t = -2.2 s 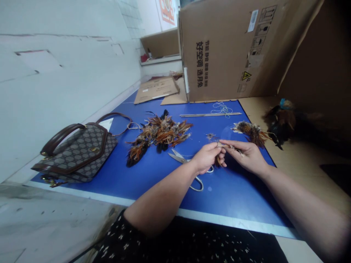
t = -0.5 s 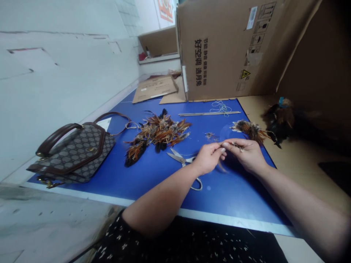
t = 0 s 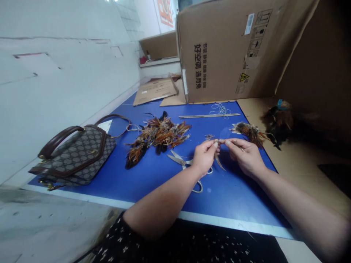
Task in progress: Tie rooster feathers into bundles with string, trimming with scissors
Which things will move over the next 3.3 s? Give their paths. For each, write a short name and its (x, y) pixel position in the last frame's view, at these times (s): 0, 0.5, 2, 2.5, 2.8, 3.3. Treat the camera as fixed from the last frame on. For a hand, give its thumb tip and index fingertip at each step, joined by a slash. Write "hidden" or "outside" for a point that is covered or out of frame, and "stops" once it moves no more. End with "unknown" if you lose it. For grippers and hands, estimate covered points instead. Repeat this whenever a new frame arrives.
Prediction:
small bundle of brown rooster feathers: (218, 151) (222, 153) (210, 143) (211, 142) (212, 145) (212, 142)
left hand: (218, 143)/(221, 143) (223, 145)/(227, 150) (213, 135)/(213, 143) (218, 138)/(216, 145) (223, 142)/(220, 144) (216, 136)/(214, 141)
right hand: (227, 143)/(224, 143) (225, 143)/(226, 151) (222, 145)/(220, 150) (223, 146)/(226, 152) (222, 147)/(227, 154) (224, 146)/(225, 152)

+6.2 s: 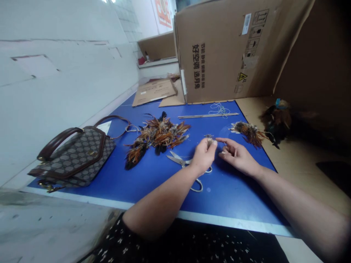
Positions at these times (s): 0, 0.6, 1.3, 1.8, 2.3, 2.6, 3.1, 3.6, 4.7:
small bundle of brown rooster feathers: (210, 143) (216, 149) (191, 138) (195, 139) (210, 143) (213, 145) (216, 148) (219, 151) (220, 151)
single brown feather: hidden (216, 169) (216, 169) (218, 157) (219, 148) hidden hidden hidden hidden
left hand: (220, 140)/(214, 144) (227, 149)/(223, 148) (195, 129)/(195, 137) (199, 132)/(200, 138) (222, 142)/(214, 141) (222, 143)/(217, 145) (218, 143)/(218, 147) (227, 147)/(221, 152) (226, 147)/(223, 152)
right hand: (218, 154)/(215, 142) (219, 156)/(219, 134) (222, 154)/(217, 153) (221, 160)/(224, 161) (221, 146)/(222, 150) (219, 149)/(220, 153) (220, 147)/(220, 147) stops

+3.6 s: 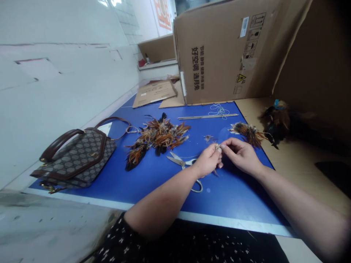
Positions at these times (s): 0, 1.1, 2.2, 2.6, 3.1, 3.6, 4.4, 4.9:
small bundle of brown rooster feathers: (218, 151) (219, 151) (216, 154) (216, 155) (221, 156) (215, 157) stops
left hand: (226, 148)/(221, 153) (225, 147)/(222, 152) (222, 145)/(221, 151) (224, 147)/(221, 153) (228, 152)/(226, 158) (225, 146)/(223, 152) (223, 146)/(220, 154) (225, 150)/(222, 156)
right hand: (221, 146)/(221, 148) (222, 146)/(221, 147) (223, 149)/(215, 140) (223, 149)/(215, 141) (224, 147)/(226, 152) (224, 147)/(217, 139) (224, 149)/(217, 142) (223, 148)/(218, 144)

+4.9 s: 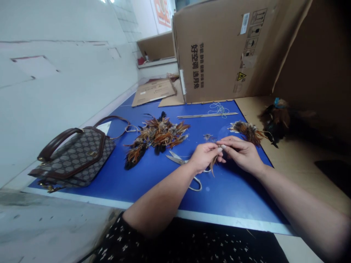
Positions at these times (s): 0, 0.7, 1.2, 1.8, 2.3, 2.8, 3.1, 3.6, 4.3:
small bundle of brown rooster feathers: (216, 157) (216, 158) (216, 156) (221, 153) (200, 136) (203, 142) (206, 140) (210, 143) (197, 140)
left hand: (225, 149)/(221, 154) (224, 149)/(223, 154) (222, 146)/(221, 151) (220, 143)/(223, 142) (196, 127)/(196, 128) (203, 130)/(204, 132) (209, 135)/(210, 137) (215, 139)/(215, 144) (198, 128)/(199, 130)
right hand: (223, 147)/(217, 143) (223, 147)/(218, 145) (222, 149)/(215, 142) (220, 147)/(214, 143) (231, 137)/(229, 143) (216, 153)/(215, 155) (224, 144)/(222, 145) (231, 138)/(230, 138) (251, 127)/(246, 130)

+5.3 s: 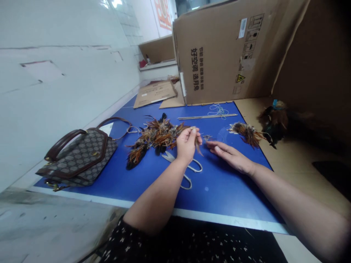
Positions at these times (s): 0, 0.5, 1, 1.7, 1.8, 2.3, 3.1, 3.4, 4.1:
small bundle of brown rooster feathers: (197, 142) (201, 144) (206, 149) (202, 146) (203, 146) (207, 153) (210, 154) (211, 152) (216, 155)
short piece of white string: (212, 146) (213, 144) (217, 146) (224, 139) (223, 140) (217, 147) (218, 147) (218, 147) (220, 152)
left hand: (197, 129)/(198, 130) (202, 132)/(203, 133) (211, 139)/(211, 143) (209, 138)/(209, 141) (209, 138)/(209, 141) (215, 143)/(216, 146) (220, 144)/(218, 149) (219, 144)/(217, 149) (225, 154)/(219, 159)
right hand: (216, 149)/(208, 144) (225, 140)/(218, 143) (221, 151)/(221, 154) (239, 134)/(240, 138) (237, 134)/(236, 133) (218, 152)/(217, 152) (222, 148)/(222, 150) (222, 149)/(222, 151) (222, 151)/(220, 153)

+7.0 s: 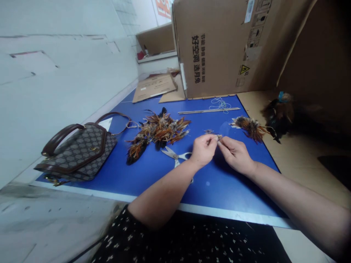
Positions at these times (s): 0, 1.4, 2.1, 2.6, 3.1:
right hand: (219, 144)/(224, 152) (221, 142)/(227, 150) (216, 145)/(223, 154) (222, 144)/(224, 149) (219, 147)/(217, 144)

